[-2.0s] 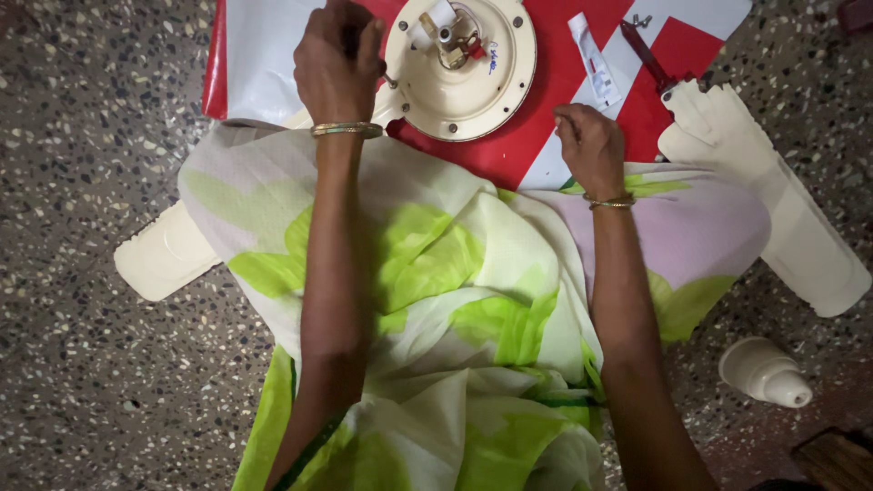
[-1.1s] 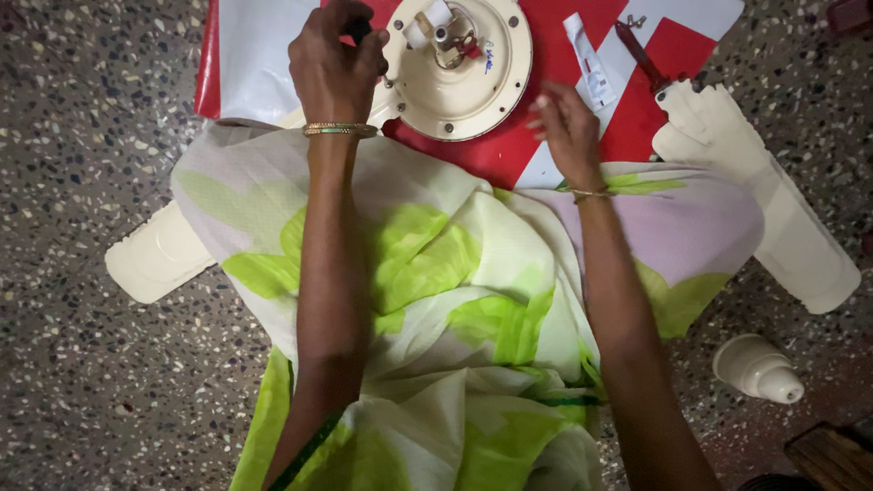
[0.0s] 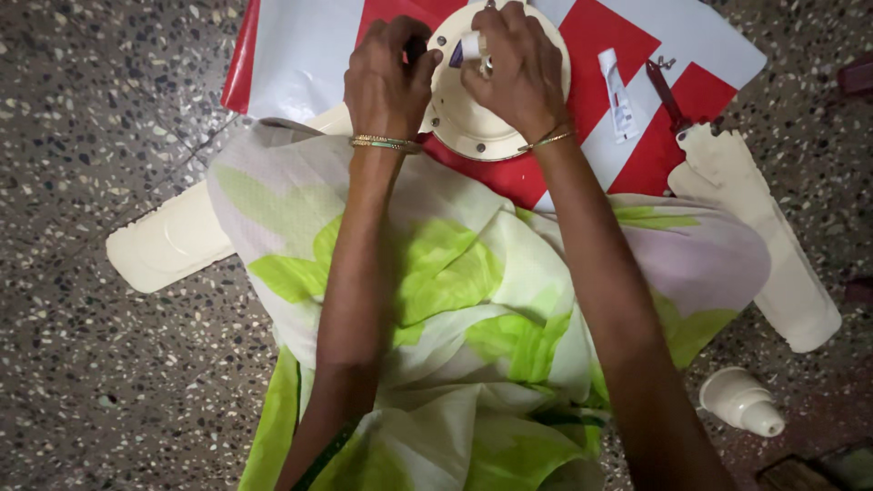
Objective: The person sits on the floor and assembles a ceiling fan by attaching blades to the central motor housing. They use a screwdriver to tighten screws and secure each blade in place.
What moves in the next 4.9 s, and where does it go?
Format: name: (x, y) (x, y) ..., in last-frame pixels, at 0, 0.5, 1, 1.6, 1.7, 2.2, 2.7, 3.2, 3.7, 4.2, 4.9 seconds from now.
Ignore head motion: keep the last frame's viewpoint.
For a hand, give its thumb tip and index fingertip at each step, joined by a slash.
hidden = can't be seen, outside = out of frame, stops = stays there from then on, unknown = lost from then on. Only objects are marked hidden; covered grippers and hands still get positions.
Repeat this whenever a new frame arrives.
black-handled screwdriver: (413, 52) (417, 56) (427, 59) (439, 68) (441, 70) (447, 77) (429, 67) (447, 57) (450, 57) (454, 57) (459, 56)
cream ceiling fan motor with two attached blades: (484, 85) (487, 91) (493, 108) (494, 122) (493, 122) (488, 120) (500, 119) (509, 121) (500, 116) (509, 118) (509, 118)
left hand: (437, 52)/(419, 41) (439, 55)/(426, 39) (447, 65)/(437, 45) (454, 76)/(447, 48) (457, 79)/(450, 51) (460, 87)/(459, 62) (458, 70)/(428, 56) (476, 52)/(429, 52) (464, 45)/(422, 61) (444, 53)/(453, 34) (453, 56)/(459, 37)
right hand: (470, 64)/(479, 29) (489, 69)/(517, 28) (496, 85)/(523, 62) (496, 100)/(528, 104) (496, 99)/(528, 106) (486, 84)/(525, 82) (498, 114)/(537, 79) (470, 115)/(489, 58) (439, 90)/(456, 32) (449, 82)/(467, 28) (444, 75)/(456, 50)

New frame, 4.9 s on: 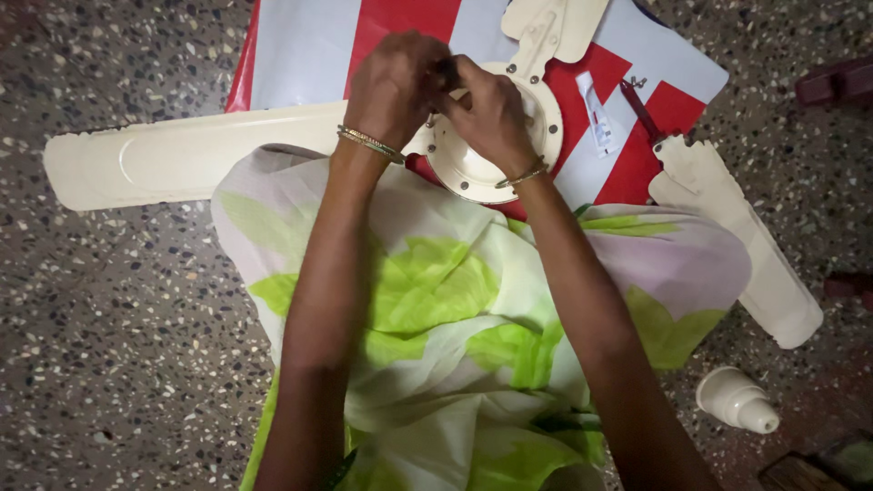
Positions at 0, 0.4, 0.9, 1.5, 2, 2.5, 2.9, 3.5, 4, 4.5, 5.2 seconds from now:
left hand: (439, 75)/(444, 58) (451, 83)/(457, 59) (451, 83)/(437, 55) (455, 80)/(438, 65) (442, 84)/(450, 62) (456, 94)/(438, 60) (446, 89)/(455, 70) (464, 92)/(441, 65) (443, 92)/(451, 73) (450, 96)/(450, 50) (456, 101)/(444, 67)
right hand: (431, 94)/(441, 71) (435, 94)/(445, 78) (432, 102)/(440, 87) (430, 108)/(435, 94) (431, 107)/(446, 89) (433, 111)/(445, 89) (436, 110)/(454, 101) (432, 113)/(444, 94) (439, 112)/(452, 98) stops

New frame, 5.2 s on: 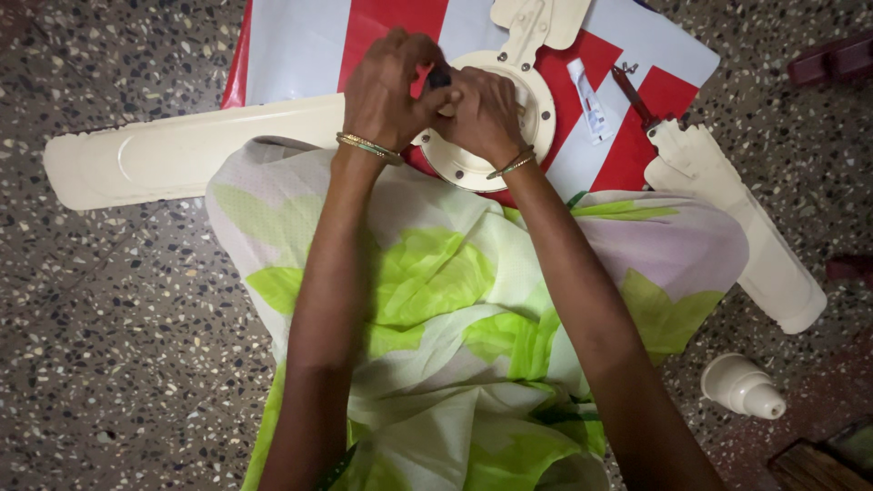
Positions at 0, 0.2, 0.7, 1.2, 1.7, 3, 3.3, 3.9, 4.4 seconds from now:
left hand: (447, 95)/(434, 60) (438, 97)/(452, 53) (451, 94)/(434, 71) (435, 85)/(446, 66) (450, 92)/(433, 68) (442, 94)/(444, 58) (438, 83)/(447, 68) (451, 90)/(432, 63) (440, 89)/(444, 66)

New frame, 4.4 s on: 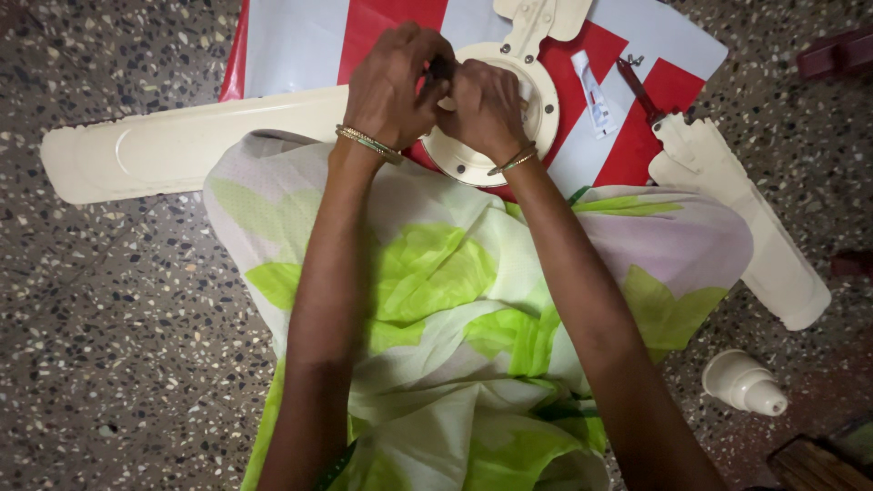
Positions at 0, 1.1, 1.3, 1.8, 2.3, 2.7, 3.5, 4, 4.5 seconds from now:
left hand: (439, 82)/(443, 59) (446, 83)/(440, 61) (456, 85)/(428, 57) (441, 81)/(445, 62) (457, 88)/(432, 62) (446, 93)/(452, 57) (457, 93)/(442, 66) (450, 98)/(449, 55) (458, 97)/(440, 67)

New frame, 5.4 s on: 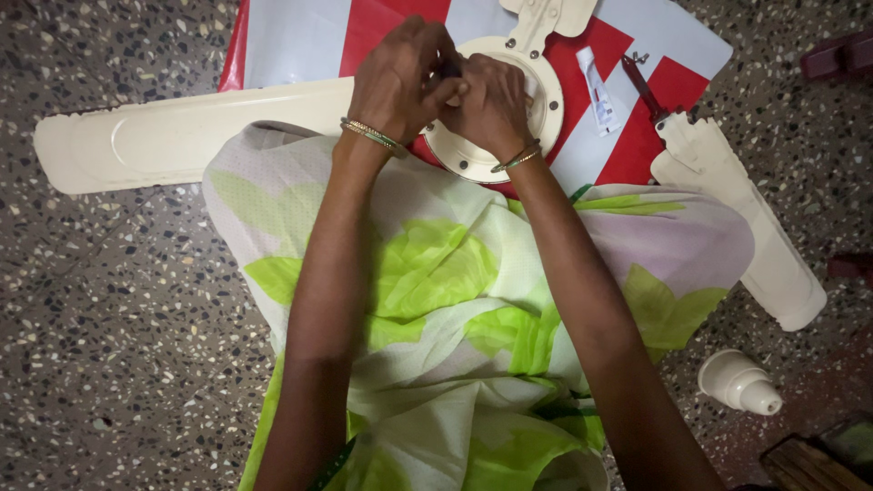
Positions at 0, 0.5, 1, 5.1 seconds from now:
left hand: (456, 85)/(444, 58) (457, 87)/(443, 50) (437, 84)/(445, 64) unknown
right hand: (441, 92)/(453, 83) (452, 97)/(459, 88) (451, 95)/(453, 83) (547, 80)/(546, 66)

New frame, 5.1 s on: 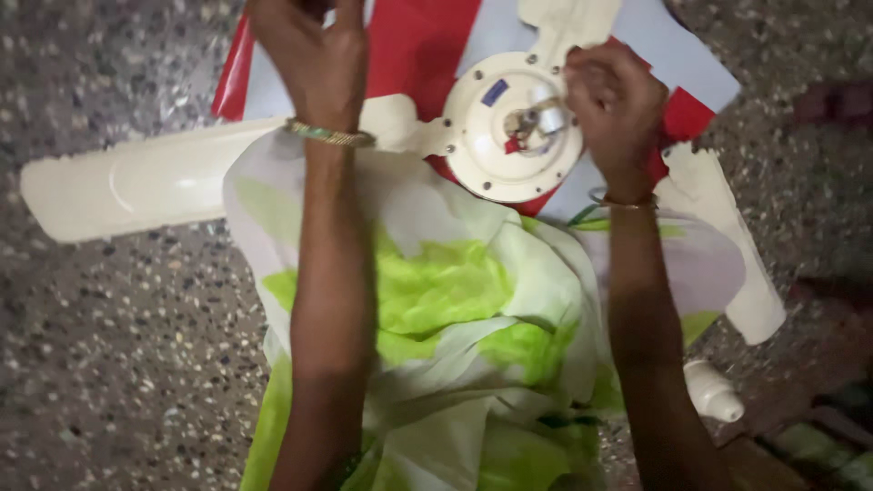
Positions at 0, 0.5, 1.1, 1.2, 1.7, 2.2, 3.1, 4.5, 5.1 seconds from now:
black-handled screwdriver: hidden (444, 35) (435, 42) (442, 40) (469, 86) (471, 99) (474, 111) (474, 115) (467, 117)
right hand: (573, 73)/(573, 58) (677, 122)/(680, 119) (674, 125)/(677, 112) (677, 124)/(679, 113) (645, 146)/(641, 136) (637, 144)/(636, 137) stops

